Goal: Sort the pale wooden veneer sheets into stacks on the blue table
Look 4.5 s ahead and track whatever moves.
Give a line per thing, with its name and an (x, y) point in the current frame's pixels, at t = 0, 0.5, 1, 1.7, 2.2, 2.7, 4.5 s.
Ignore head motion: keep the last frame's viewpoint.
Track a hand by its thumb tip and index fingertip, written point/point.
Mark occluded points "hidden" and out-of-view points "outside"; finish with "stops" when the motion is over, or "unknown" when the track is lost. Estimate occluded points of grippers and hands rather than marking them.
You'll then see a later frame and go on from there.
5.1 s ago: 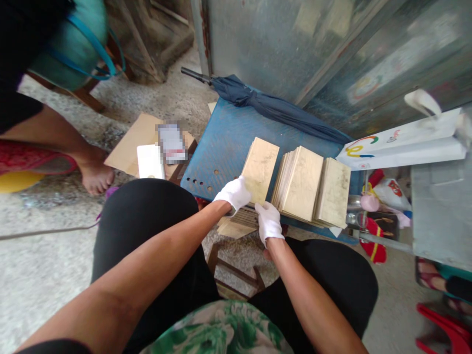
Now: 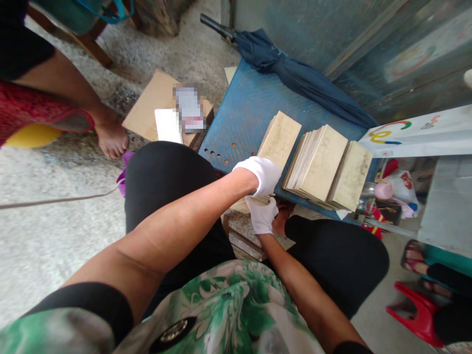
pale wooden veneer sheet: (279, 143) (279, 143) (279, 143) (279, 143) (280, 146) (289, 141) hidden
left hand: (266, 193)/(267, 184) (264, 180)/(264, 177) unknown
right hand: (250, 198)/(268, 197) (272, 192)/(278, 190) (279, 181)/(277, 180) (273, 175)/(271, 180) (278, 170)/(276, 176) (310, 148)/(295, 153) unknown

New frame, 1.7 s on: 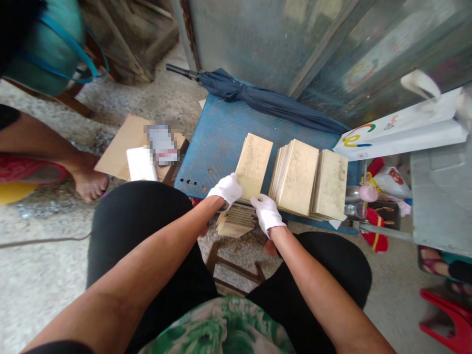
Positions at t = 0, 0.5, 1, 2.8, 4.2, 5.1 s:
pale wooden veneer sheet: (253, 167) (252, 168) (256, 163) hidden (238, 225) hidden
left hand: (240, 186)/(238, 182) (241, 179)/(236, 179) (253, 171)/(248, 177) (271, 219)/(261, 210) (244, 216)/(244, 205) (238, 190)/(236, 184)
right hand: (251, 197)/(251, 202) (253, 192)/(254, 198) (275, 168)/(266, 173) unknown

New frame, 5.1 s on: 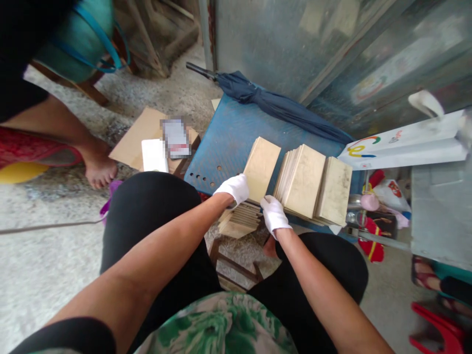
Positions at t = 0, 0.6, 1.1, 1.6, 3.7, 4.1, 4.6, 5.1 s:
pale wooden veneer sheet: (261, 169) (261, 169) (262, 168) (263, 166) (278, 229) (240, 245) (234, 236) (234, 230)
right hand: (262, 200)/(262, 204) (260, 196)/(259, 199) (259, 193)/(260, 198) (260, 187)/(257, 191) (300, 215)/(322, 200) (254, 232)/(272, 234) (241, 228)/(258, 231) (237, 228)/(251, 233)

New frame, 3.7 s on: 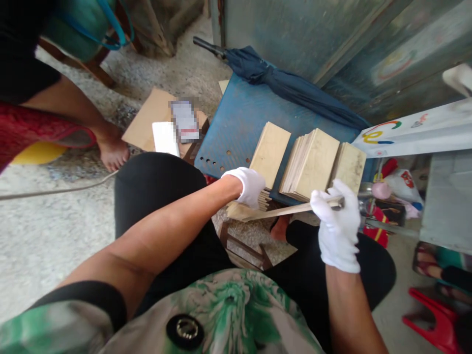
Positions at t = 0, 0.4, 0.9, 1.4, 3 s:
pale wooden veneer sheet: (289, 209) (251, 224) (244, 218) (244, 213) hidden
left hand: (257, 215)/(257, 201) (259, 207)/(260, 193) (258, 204)/(261, 190) (259, 205)/(259, 195) unknown
right hand: (313, 196)/(336, 183) (263, 214)/(280, 216) (249, 211)/(265, 215) (245, 211)/(258, 216) (267, 184)/(266, 186)

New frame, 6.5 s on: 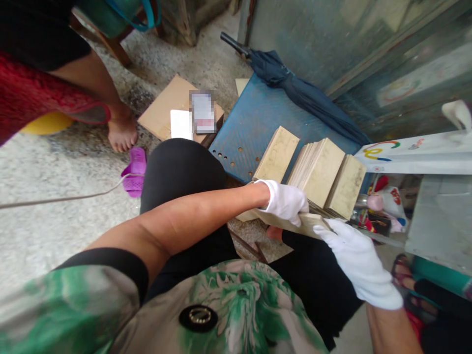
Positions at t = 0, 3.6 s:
pale wooden veneer sheet: (277, 156) (287, 150)
left hand: (296, 226)/(297, 227) (283, 163)/(275, 168)
right hand: (315, 230)/(314, 221) (272, 167)/(280, 164)

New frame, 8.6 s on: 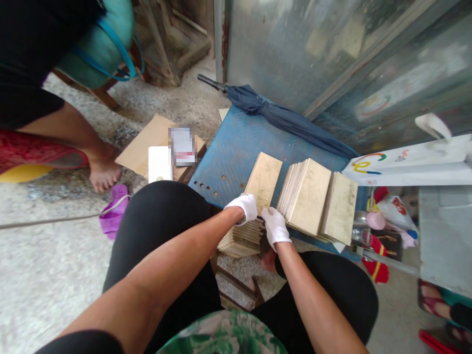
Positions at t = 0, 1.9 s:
right hand: (264, 208)/(263, 214) (278, 194)/(275, 195)

